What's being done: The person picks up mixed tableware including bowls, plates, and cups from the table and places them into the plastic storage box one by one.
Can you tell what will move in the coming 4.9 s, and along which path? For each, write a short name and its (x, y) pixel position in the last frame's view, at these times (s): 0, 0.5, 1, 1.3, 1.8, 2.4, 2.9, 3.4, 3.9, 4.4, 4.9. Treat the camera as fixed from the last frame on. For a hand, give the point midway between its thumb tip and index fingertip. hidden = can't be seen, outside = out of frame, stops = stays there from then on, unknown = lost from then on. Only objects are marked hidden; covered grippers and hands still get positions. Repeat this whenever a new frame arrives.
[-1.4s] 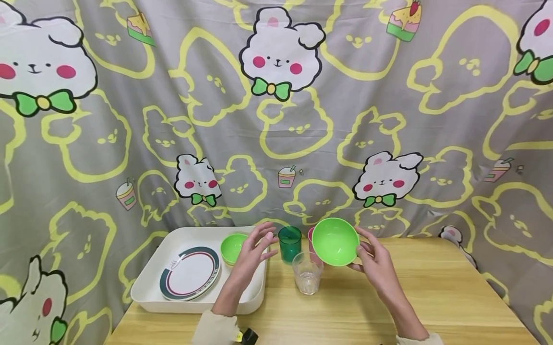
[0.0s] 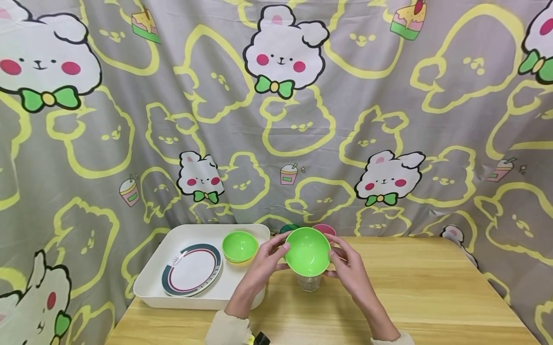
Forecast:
light green plastic bowl: (308, 252) (303, 254) (289, 248) (270, 241) (246, 239) (240, 244) stops
clear faceted cup: (309, 283) (309, 283) (309, 283) (309, 283) (309, 283) (309, 283) (312, 271) (316, 268) (317, 267) stops
left hand: (292, 240) (288, 242) (273, 238) (255, 234) (230, 232) (225, 235) (225, 237) (224, 241) (225, 239) (223, 234) (230, 230)
right hand: (328, 245) (323, 246) (319, 248) (321, 256) (320, 264) (315, 268) (313, 269) (313, 270) (313, 272) (314, 272) (318, 268)

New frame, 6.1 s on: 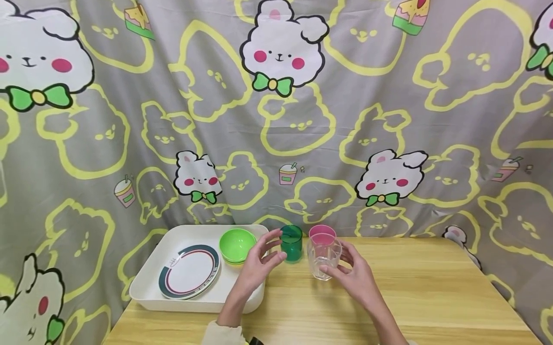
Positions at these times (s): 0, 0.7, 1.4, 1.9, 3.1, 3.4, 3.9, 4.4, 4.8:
clear faceted cup: (324, 259) (317, 257) (310, 262) (309, 264) (294, 263) (282, 261) (261, 263) (243, 269) (238, 276)
left hand: (283, 244) (298, 251) (303, 255) (303, 256) (290, 256) (277, 254) (256, 253) (240, 261) (236, 268)
right hand: (329, 255) (324, 255) (317, 260) (315, 261) (309, 261) (314, 256) (324, 243) stops

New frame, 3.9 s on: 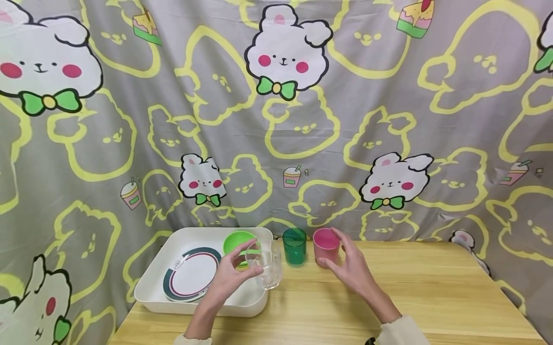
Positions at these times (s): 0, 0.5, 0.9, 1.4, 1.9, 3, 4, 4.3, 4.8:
clear faceted cup: (264, 265) (248, 271) (242, 278) (242, 283) (241, 284) (240, 285) (244, 293) stops
pink plastic cup: (326, 246) (326, 246) (329, 248) (328, 248) (331, 249) (321, 235) (313, 239) (313, 245) (301, 253)
left hand: (259, 256) (243, 263) (239, 270) (237, 276) (236, 277) (233, 280) (260, 248) (265, 248) (273, 248)
right hand: (328, 247) (329, 241) (331, 243) (330, 244) (331, 245) (319, 232) (311, 238) (308, 242) (299, 249)

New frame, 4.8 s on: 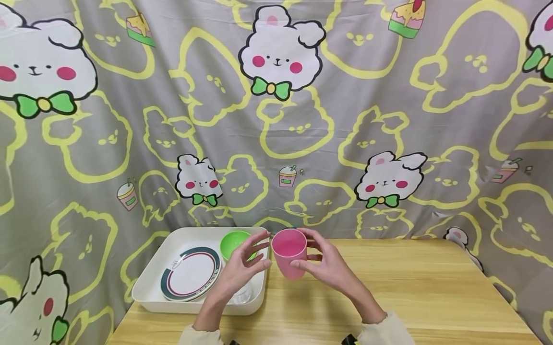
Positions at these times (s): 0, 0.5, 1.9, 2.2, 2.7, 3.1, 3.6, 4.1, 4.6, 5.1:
pink plastic cup: (289, 253) (283, 258) (244, 252) (231, 255) (227, 264) (228, 266) (228, 268) stops
left hand: (268, 247) (277, 250) (241, 247) (228, 249) (225, 258) (225, 261) (225, 263) (225, 261) (233, 249) (248, 243)
right hand: (294, 247) (290, 253) (293, 245) (297, 241) (297, 240) (296, 243) (293, 244) (296, 244) (304, 243) (310, 242)

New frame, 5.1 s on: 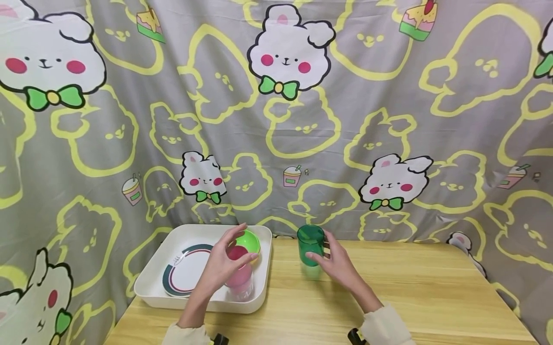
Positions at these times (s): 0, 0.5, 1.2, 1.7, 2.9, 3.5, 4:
dark green translucent cup: (310, 245) (315, 249) (308, 251) (304, 264) (248, 242) (231, 250) (230, 254)
left hand: (252, 242) (272, 242) (293, 244) (300, 256) (245, 234) (226, 242) (227, 249)
right hand: (313, 243) (319, 247) (313, 249) (309, 262) (326, 271) (342, 278) (352, 286)

